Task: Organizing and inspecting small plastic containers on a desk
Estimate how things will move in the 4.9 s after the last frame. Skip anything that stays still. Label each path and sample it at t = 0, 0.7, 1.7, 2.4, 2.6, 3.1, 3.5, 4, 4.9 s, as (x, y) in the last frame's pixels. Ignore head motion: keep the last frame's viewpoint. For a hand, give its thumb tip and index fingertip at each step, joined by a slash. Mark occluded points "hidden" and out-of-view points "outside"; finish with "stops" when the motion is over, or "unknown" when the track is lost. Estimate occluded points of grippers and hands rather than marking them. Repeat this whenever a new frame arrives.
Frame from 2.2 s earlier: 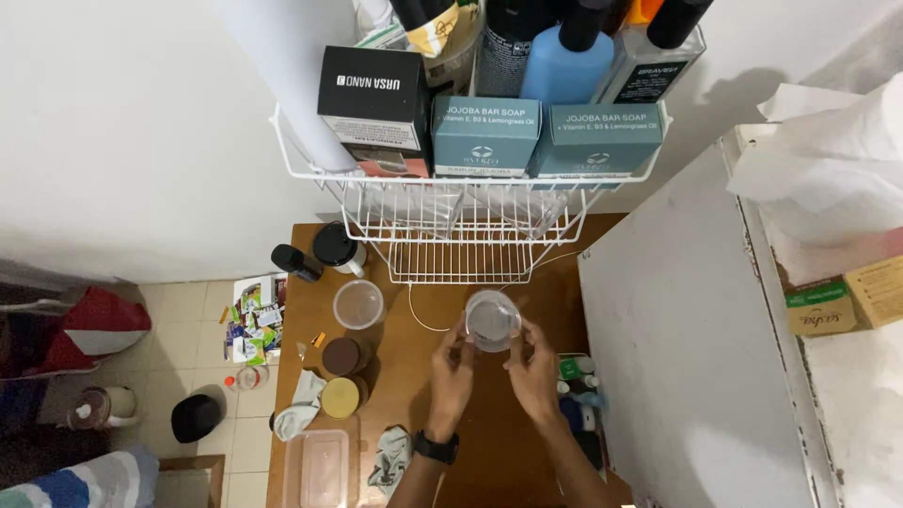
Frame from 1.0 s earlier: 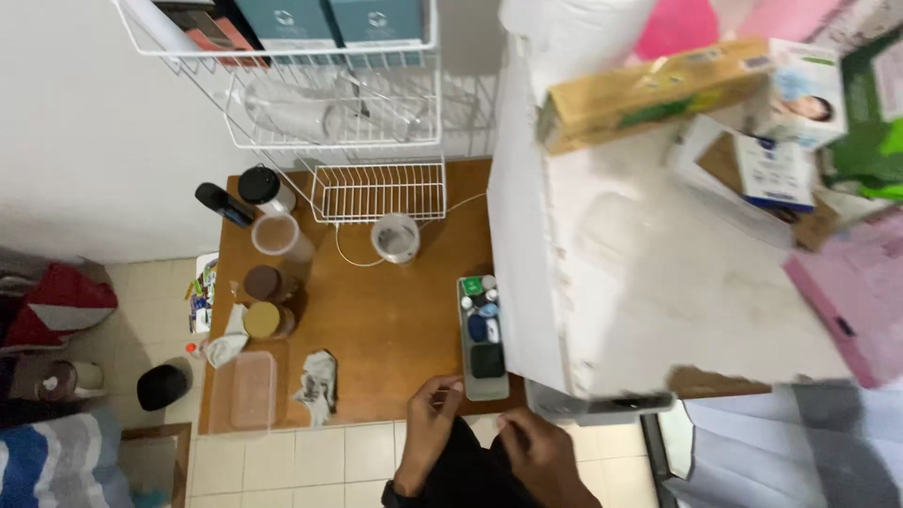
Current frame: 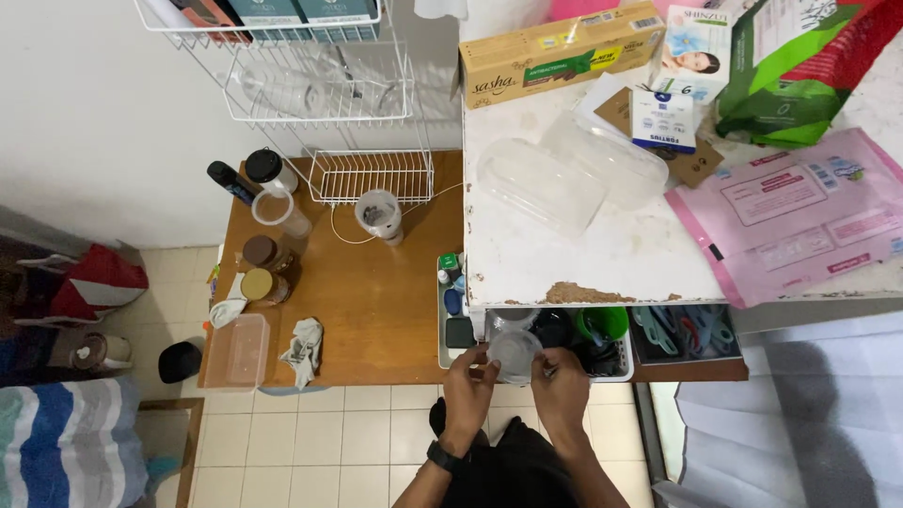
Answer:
clear plastic cup: (514, 354) (513, 356) (409, 359) (356, 217) (362, 211) (377, 216) stops
left hand: (496, 362)/(492, 347) (493, 369)/(492, 350) (366, 361)/(374, 354) (313, 207)/(327, 199) (318, 198)/(334, 192) (347, 214)/(351, 201) (340, 212)/(345, 205) (355, 289)/(361, 283) (495, 358)/(489, 355)
right hand: (540, 357)/(540, 358) (541, 361)/(538, 349) (435, 373)/(437, 354) (363, 214)/(370, 206) (375, 210)/(383, 198) (390, 225)/(393, 200) (380, 224)/(392, 208) (353, 277)/(361, 274) (537, 357)/(543, 357)

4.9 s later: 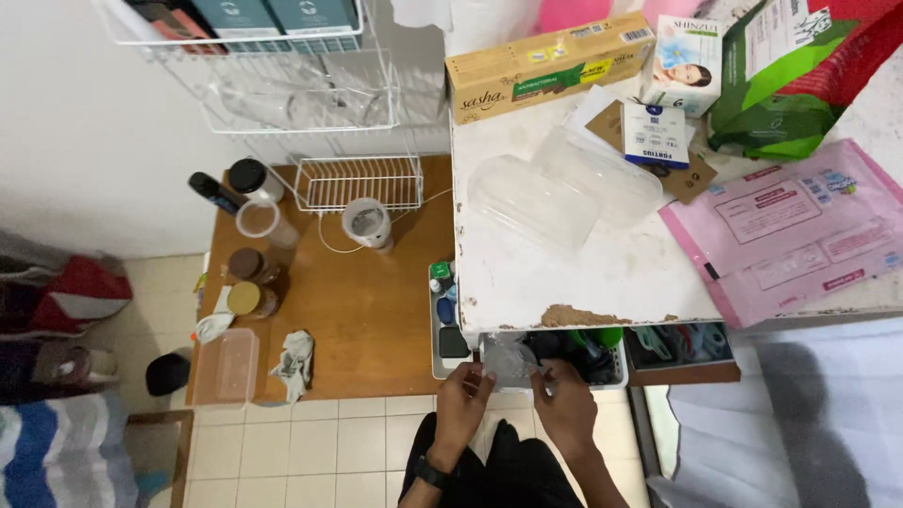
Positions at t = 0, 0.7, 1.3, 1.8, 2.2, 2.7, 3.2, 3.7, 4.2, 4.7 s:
clear plastic cup: (508, 363) (504, 367) (504, 368) (511, 395) (419, 401) (338, 293) (353, 238) (363, 219) stops
left hand: (493, 374)/(486, 371) (500, 371)/(490, 346) (497, 367)/(488, 342) (483, 410)/(491, 387) (364, 412)/(382, 378) (279, 312)/(292, 293) (304, 233)/(320, 227) (321, 226)/(324, 215) (352, 305)/(362, 298) (478, 375)/(478, 371)
right hand: (535, 371)/(541, 370) (532, 371)/(528, 352) (535, 368)/(526, 351) (542, 391)/(538, 377) (439, 404)/(433, 380) (335, 309)/(332, 285) (348, 223)/(348, 212) (366, 225)/(377, 209) (367, 326)/(368, 319) (529, 389)/(528, 378)

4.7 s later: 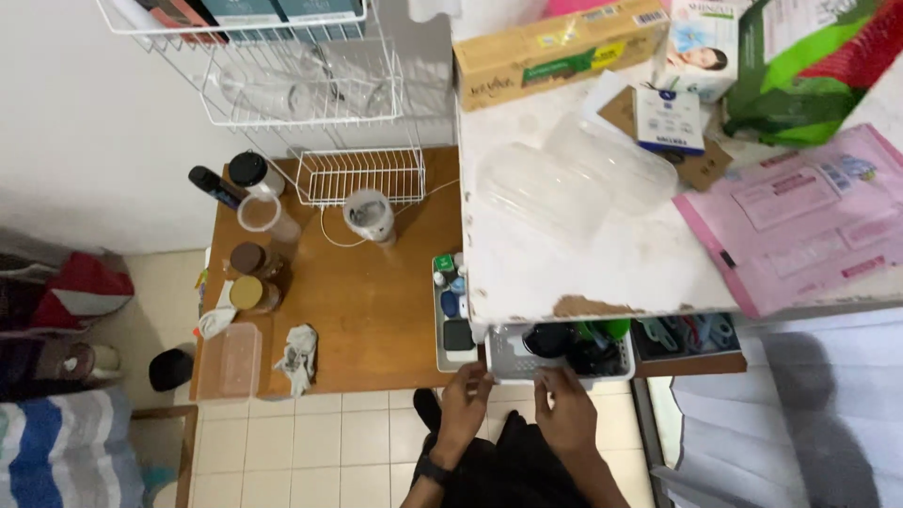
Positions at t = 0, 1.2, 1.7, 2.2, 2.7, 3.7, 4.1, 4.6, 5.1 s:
clear plastic cup: (519, 332) (519, 332) (519, 332) (519, 332) (519, 332) (518, 344) (519, 346) (520, 349) (529, 356)
white perforated plastic basket: (559, 353) (559, 348) (561, 350) (562, 353) (564, 357) (561, 371) stops
left hand: (489, 373)/(488, 368) (498, 392)/(492, 396) (496, 392)/(490, 386) (498, 388)/(490, 392) (500, 393)/(491, 395) (507, 370)/(502, 372) (519, 377)/(497, 358) (524, 374)/(493, 345) (523, 379)/(490, 340)
right hand: (540, 386)/(539, 375) (535, 409)/(535, 401) (542, 402)/(540, 385) (535, 414)/(533, 413) (534, 412)/(530, 397) (539, 360)/(541, 380) (537, 362)/(544, 385) (534, 364)/(543, 386) (548, 377)/(550, 404)

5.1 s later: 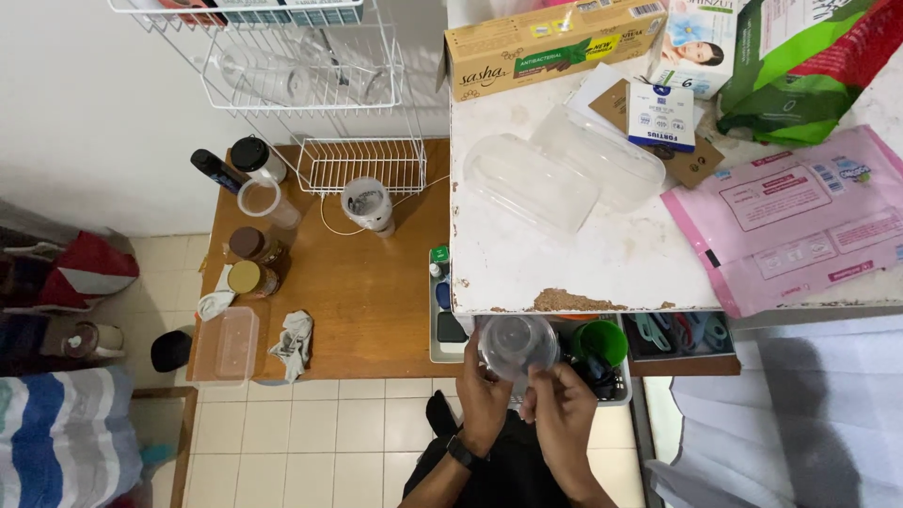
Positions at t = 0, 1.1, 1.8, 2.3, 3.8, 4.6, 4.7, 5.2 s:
clear plastic cup: (516, 346) (388, 264) (417, 211) stops
left hand: (512, 369)/(480, 330) (357, 282)/(367, 273) (396, 226)/(401, 213) (396, 231)/(399, 217) (486, 380)/(490, 379) (488, 387)/(485, 395) (486, 387)/(482, 395) (499, 373)/(475, 337)
right hand: (534, 368)/(535, 394) (394, 278)/(390, 285) (422, 223)/(418, 230) (419, 227)/(417, 227) (530, 351)/(527, 353) (529, 351)/(531, 366) (530, 349)/(532, 370) (538, 351)/(541, 372)

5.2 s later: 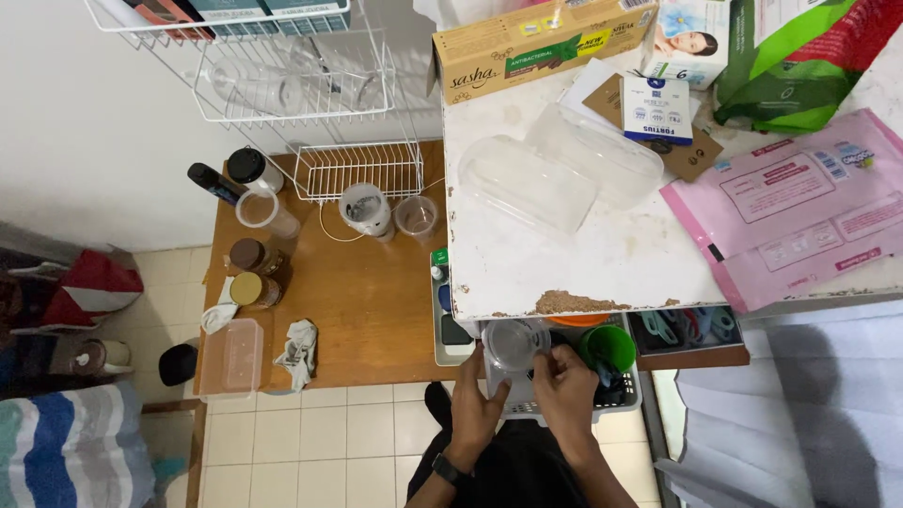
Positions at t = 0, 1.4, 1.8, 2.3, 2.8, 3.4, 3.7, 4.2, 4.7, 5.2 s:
clear plastic cup: (514, 344) (395, 301) (411, 236) (415, 219) stops
left hand: (505, 381)/(479, 345) (350, 313)/(365, 303) (366, 237)/(375, 224) (384, 230)/(380, 212) (384, 254)/(387, 238) (462, 358)/(467, 351) (505, 377)/(480, 342) (509, 381)/(478, 338) (511, 379)/(483, 341) (518, 374)/(481, 336)
right hand: (543, 358)/(548, 379) (402, 307)/(405, 317) (413, 237)/(419, 245) (418, 221)/(423, 235) (402, 245)/(410, 249) (508, 379)/(513, 389) (528, 352)/(537, 372) (532, 356)/(539, 367) (534, 356)/(538, 362) (532, 356)/(534, 355)

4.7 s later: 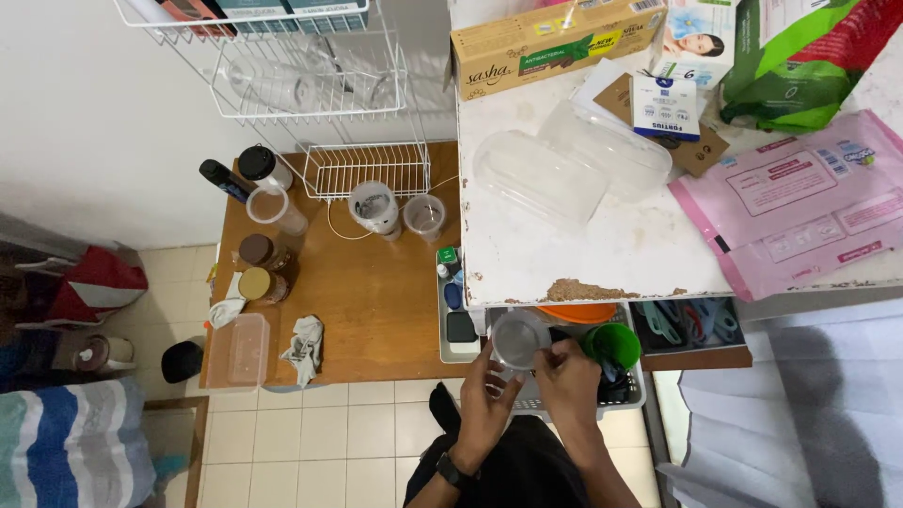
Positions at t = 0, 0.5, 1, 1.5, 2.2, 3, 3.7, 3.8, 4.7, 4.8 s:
clear plastic cup: (519, 340) (518, 344) (545, 360) (411, 361) (418, 222) (422, 210) stops
left hand: (521, 377)/(493, 339) (527, 373)/(490, 334) (520, 388)/(484, 336) (356, 359)/(358, 352) (387, 230)/(391, 216) (390, 244)/(391, 229) (484, 374)/(477, 348) (501, 384)/(480, 342) (515, 378)/(484, 332) (516, 381)/(483, 331)
right hand: (543, 355)/(547, 361) (541, 355)/(543, 354) (575, 379)/(577, 371) (440, 369)/(441, 353) (420, 225)/(432, 222) (414, 243)/(422, 237) (537, 364)/(544, 377) (536, 359)/(548, 367) (550, 358)/(550, 347) (562, 369)/(564, 356)

